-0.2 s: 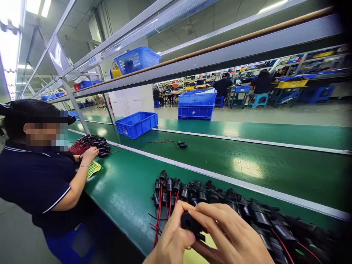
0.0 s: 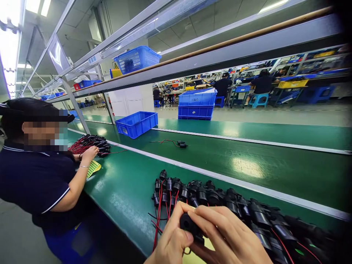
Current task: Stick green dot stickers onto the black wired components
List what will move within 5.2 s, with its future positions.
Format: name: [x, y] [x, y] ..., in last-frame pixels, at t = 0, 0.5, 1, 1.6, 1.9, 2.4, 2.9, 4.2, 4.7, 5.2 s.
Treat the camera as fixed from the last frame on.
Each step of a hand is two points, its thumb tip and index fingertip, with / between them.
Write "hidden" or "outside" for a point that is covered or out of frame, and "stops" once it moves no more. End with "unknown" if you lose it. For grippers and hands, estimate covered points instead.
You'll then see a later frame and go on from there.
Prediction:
black component with red wire: [190, 225] [194, 223] [192, 225] [266, 216] outside [280, 217] hidden hidden hidden hidden
black component with red wire: [181, 144] [181, 144] [181, 144] [181, 144] [181, 144] [181, 144] [181, 144] [186, 140] [155, 151] [178, 261]
yellow sheet of green dot stickers: [197, 254] [197, 254] [197, 254] [197, 254] [200, 245] [196, 241] [202, 246] hidden [205, 240] [205, 240]
green dot sticker: hidden [193, 228] [190, 231] [283, 211] hidden hidden hidden hidden hidden hidden
green dot sticker: hidden hidden hidden [179, 213] [179, 213] [179, 211] [194, 217] hidden hidden hidden
left hand: [192, 236]/[197, 221] [197, 237]/[207, 219] [194, 234]/[203, 221] [179, 201]/[183, 194] [180, 215]/[173, 199] [182, 217]/[181, 214] [202, 224]/[199, 222] [187, 143]/[186, 140] [162, 156]/[162, 148] [200, 255]/[190, 232]
right hand: [193, 231]/[187, 216] [192, 224]/[191, 208] [194, 223]/[188, 209] [274, 212]/[264, 200] [338, 222]/outside [259, 210]/[265, 210] [203, 218]/[198, 220] unknown

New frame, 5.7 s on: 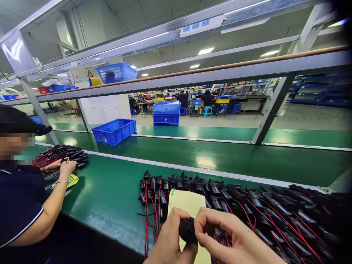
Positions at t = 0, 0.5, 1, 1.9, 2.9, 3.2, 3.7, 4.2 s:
black component with red wire: [188, 230] [192, 232] [196, 242] [206, 225] [205, 230] [203, 230] [204, 227] [202, 230]
left hand: [193, 239]/[190, 230] [198, 240]/[194, 232] [204, 251]/[202, 241] [206, 234]/[214, 224] [207, 240]/[211, 231] [204, 242]/[210, 233] [203, 237]/[211, 229] [200, 240]/[209, 230]
right hand: [194, 231]/[198, 241] [202, 233]/[203, 246] [206, 247]/[199, 236] [205, 233]/[202, 217] [206, 237]/[202, 218] [202, 238]/[199, 217] [202, 236]/[198, 216] [201, 238]/[195, 214]

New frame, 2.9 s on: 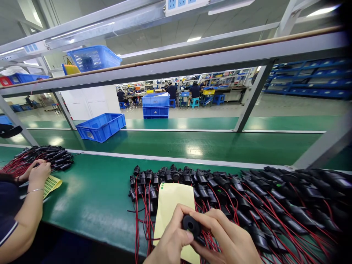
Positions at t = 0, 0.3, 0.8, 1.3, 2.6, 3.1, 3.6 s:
black component with red wire: [192, 227] [190, 227] [191, 225] [189, 227] [244, 176] hidden hidden
right hand: [193, 230]/[189, 212] [190, 231]/[186, 212] [189, 232]/[185, 211] [189, 233]/[182, 209] [240, 173]/[249, 176] [245, 212]/[246, 201] unknown

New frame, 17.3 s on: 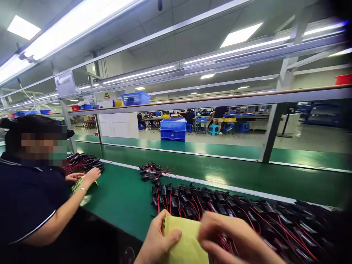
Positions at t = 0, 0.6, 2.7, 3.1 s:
yellow sheet of green dot stickers: [184, 241] [172, 221] [122, 223] [124, 216]
black component with red wire: hidden hidden [153, 164] [153, 140]
left hand: [183, 231]/[172, 227] [172, 219]/[171, 217] [123, 207]/[129, 219] [127, 190]/[132, 193]

